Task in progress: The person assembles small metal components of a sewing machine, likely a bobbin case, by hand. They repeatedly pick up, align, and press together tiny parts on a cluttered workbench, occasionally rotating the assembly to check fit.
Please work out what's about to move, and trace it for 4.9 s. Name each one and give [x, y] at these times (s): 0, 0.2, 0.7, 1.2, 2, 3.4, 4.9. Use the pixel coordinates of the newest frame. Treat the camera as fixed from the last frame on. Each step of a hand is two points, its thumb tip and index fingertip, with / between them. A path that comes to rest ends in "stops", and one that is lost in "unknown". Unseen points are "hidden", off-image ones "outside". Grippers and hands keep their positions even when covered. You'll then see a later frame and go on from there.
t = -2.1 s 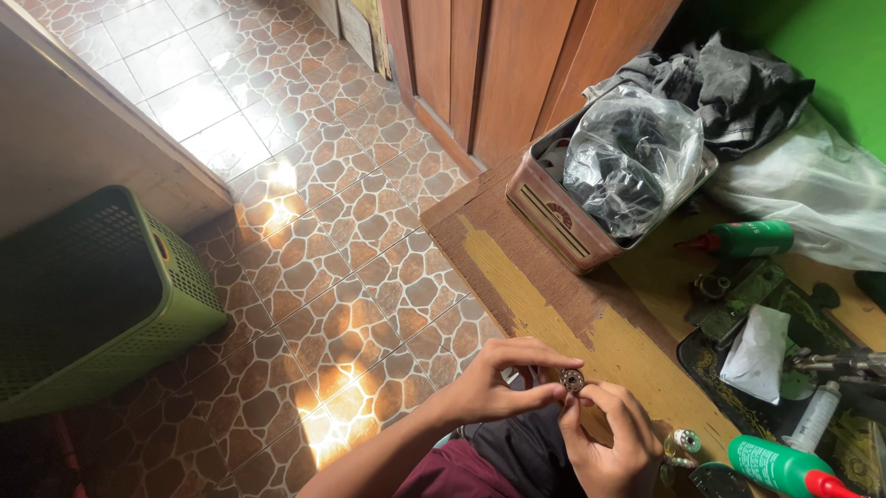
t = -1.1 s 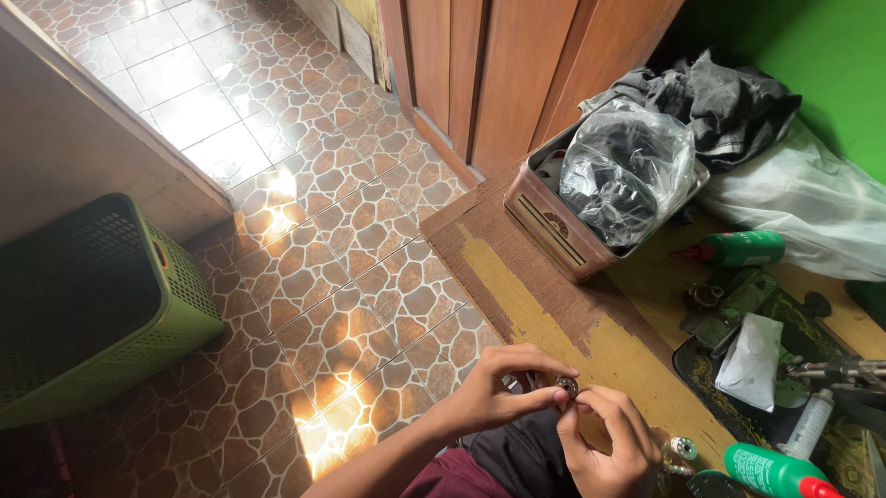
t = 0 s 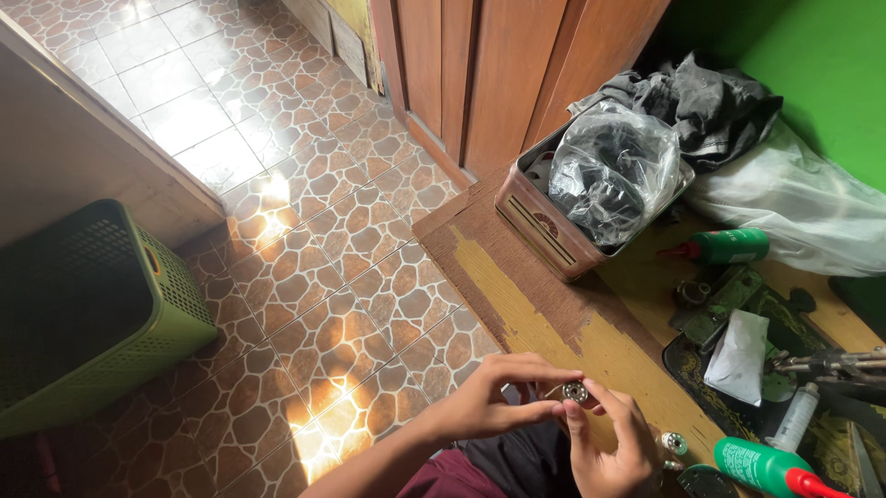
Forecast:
small round metal bobbin: [574, 393] [581, 395] [571, 392] [576, 395] [580, 392] [579, 401] [669, 450]
left hand: [559, 413]/[580, 374] [562, 405]/[578, 378] [555, 383]/[569, 375] [564, 411]/[566, 381] [568, 406]/[575, 378] [569, 417]/[578, 388] [651, 462]/[672, 433]
right hand: [566, 400]/[590, 380] [573, 401]/[599, 384] [562, 401]/[589, 383] [563, 398]/[594, 387] [568, 404]/[602, 385] [579, 412]/[611, 401] [661, 457]/[712, 453]

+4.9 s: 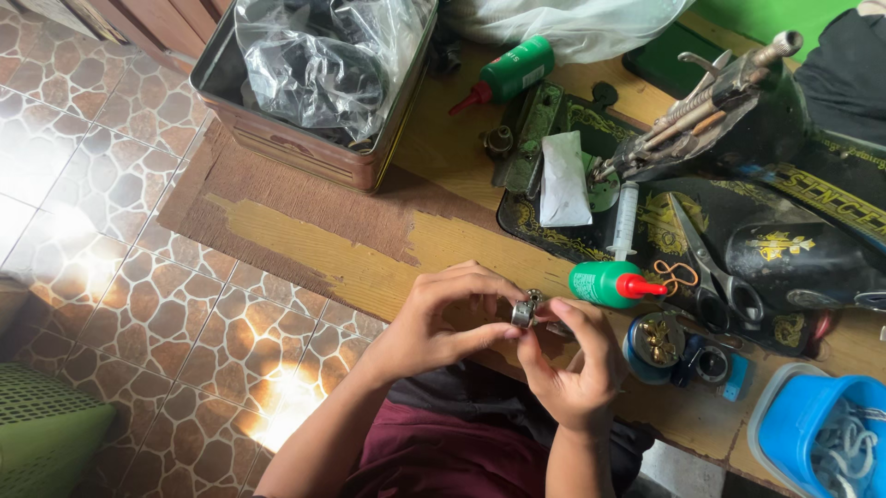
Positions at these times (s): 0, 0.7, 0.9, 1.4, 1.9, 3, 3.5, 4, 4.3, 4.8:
small round metal bobbin: [523, 314] [526, 316] [529, 318] [521, 332] [530, 327] [540, 322] [538, 317] [533, 315] [531, 312] [530, 319]
left hand: [511, 334]/[519, 299] [513, 333]/[518, 297] [506, 318]/[517, 301] [505, 316]/[507, 310] [507, 324]/[508, 314] [510, 325]/[512, 312] [511, 330]/[511, 317] [509, 329]/[508, 319] [506, 340]/[512, 324] [512, 335]/[516, 299]
right hand: [524, 321]/[558, 299] [522, 320]/[546, 297] [527, 320]/[549, 299] [526, 329]/[536, 307] [521, 325]/[546, 303] [530, 316]/[566, 315] [535, 315]/[566, 313] [524, 315]/[554, 306] [520, 317]/[544, 295] [523, 323]/[543, 293]

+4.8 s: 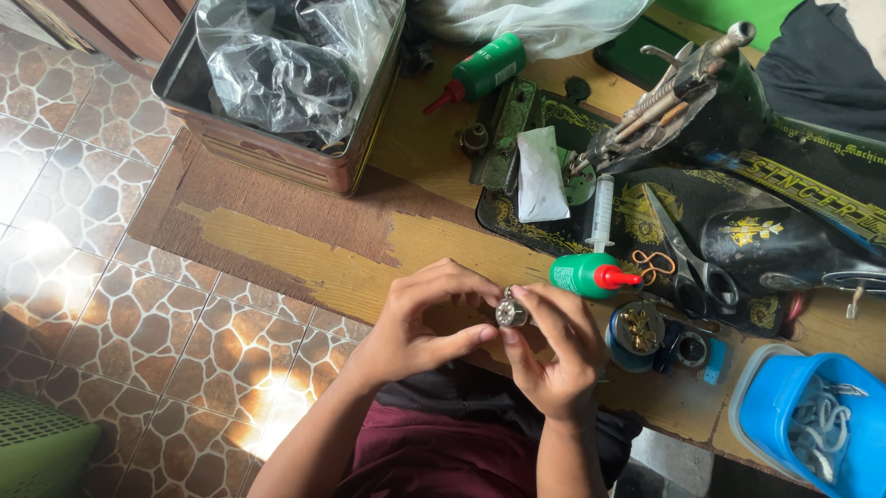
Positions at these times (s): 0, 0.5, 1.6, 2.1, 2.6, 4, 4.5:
small round metal bobbin: [509, 314] [506, 310] [504, 311] [506, 315] [506, 319] [509, 336] [511, 339]
left hand: [493, 331]/[495, 294] [495, 334]/[491, 294] [493, 328]/[494, 296] [494, 331]/[498, 299] [494, 336]/[501, 301] [501, 353]/[504, 324] [500, 351]/[500, 324]
right hand: [504, 318]/[521, 287] [501, 315]/[513, 284] [498, 322]/[517, 307] [507, 317]/[518, 312] [514, 317]/[524, 311] [524, 327]/[529, 320] [527, 326]/[528, 319]

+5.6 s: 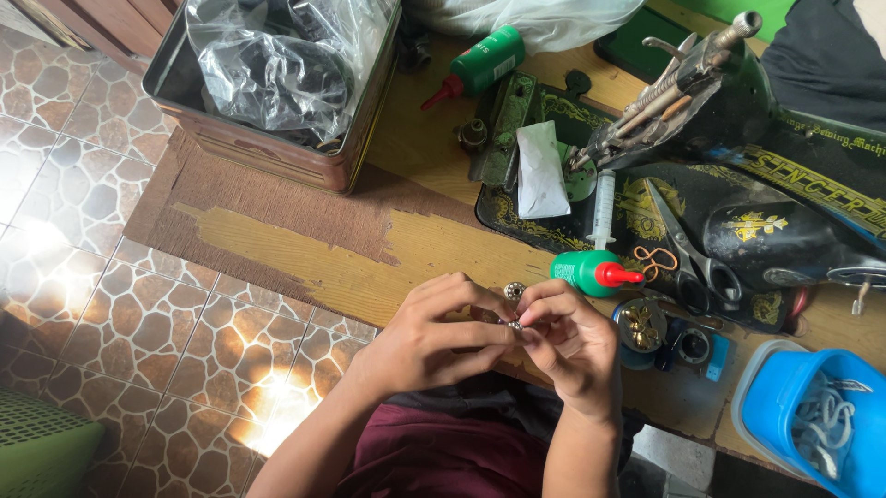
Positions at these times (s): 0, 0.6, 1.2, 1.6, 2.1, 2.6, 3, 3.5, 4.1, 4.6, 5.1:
left hand: [499, 351]/[510, 337] [506, 356]/[505, 325] [500, 346]/[499, 317] [495, 342]/[499, 312] [495, 350]/[494, 320] [493, 350]/[496, 321] [495, 358]/[489, 324] [499, 355]/[486, 322] [489, 330]/[485, 305] [490, 337]/[488, 321] [489, 336]/[486, 321]
right hand: [526, 336]/[526, 321] [523, 341]/[534, 319] [518, 352]/[533, 317] [508, 350]/[527, 320] [506, 356]/[533, 328] [507, 357]/[531, 328] [512, 360]/[527, 328] [513, 352]/[513, 321] [515, 347]/[513, 308] [510, 353]/[510, 312] [502, 360]/[513, 323]

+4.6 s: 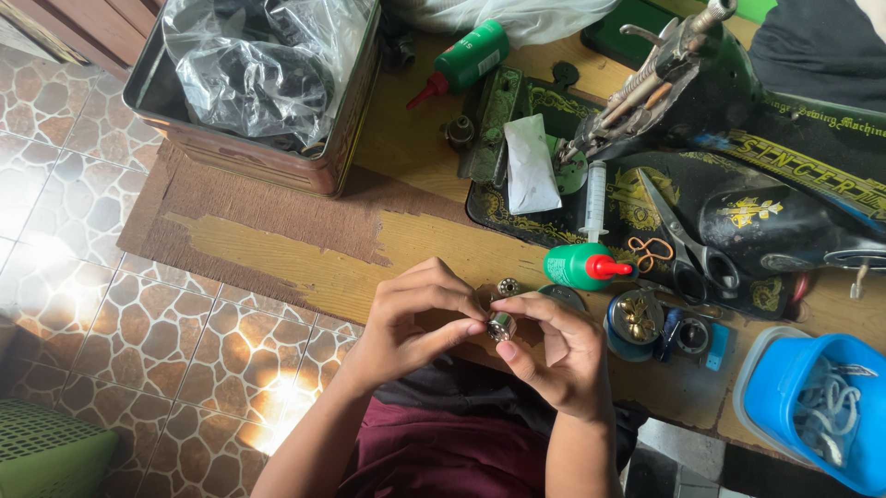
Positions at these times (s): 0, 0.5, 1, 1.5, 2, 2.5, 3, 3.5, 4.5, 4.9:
small round metal bobbin: [501, 326] [496, 332] [501, 326] [506, 321] [505, 322] [511, 317] [498, 320] [497, 314] stops
left hand: [480, 330]/[476, 315] [478, 330]/[475, 314] [479, 328]/[477, 315] [481, 329]/[481, 315] [478, 328]/[479, 315] [480, 324]/[477, 306] [481, 334]/[482, 300] [484, 327]/[487, 291] [484, 327]/[492, 279] [487, 327]/[496, 291]
right hand: [502, 346]/[501, 305] [495, 353]/[504, 316] [490, 350]/[515, 316] [493, 338]/[524, 314] [492, 341]/[523, 312] [519, 330]/[513, 292] [508, 329]/[491, 289] [491, 329]/[493, 276] [506, 313]/[517, 305] [515, 314]/[522, 308]

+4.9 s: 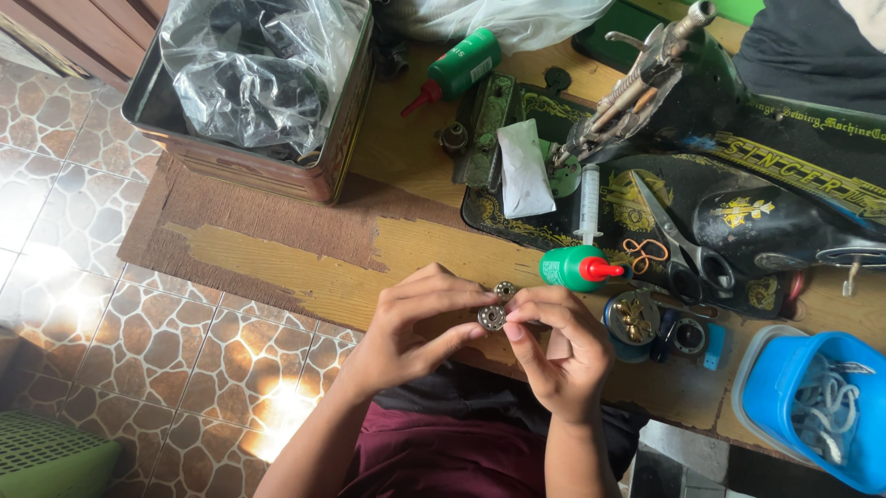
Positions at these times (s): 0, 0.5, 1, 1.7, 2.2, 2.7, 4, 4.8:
small round metal bobbin: [491, 318] [493, 321] [494, 325] [489, 335] [488, 342] [494, 327] [483, 309] [482, 311]
left hand: [481, 334]/[490, 298] [480, 336]/[485, 322] [478, 331]/[483, 319] [478, 334]/[480, 322] [477, 342]/[479, 332] [479, 339]/[481, 326] [479, 324]/[490, 288] [474, 323]/[481, 290]
right hand: [510, 320]/[516, 314] [510, 324]/[516, 320] [511, 329]/[517, 325] [506, 330]/[512, 327] [504, 333]/[515, 326] [509, 329]/[518, 324] [489, 322]/[503, 296] [484, 321]/[493, 296]

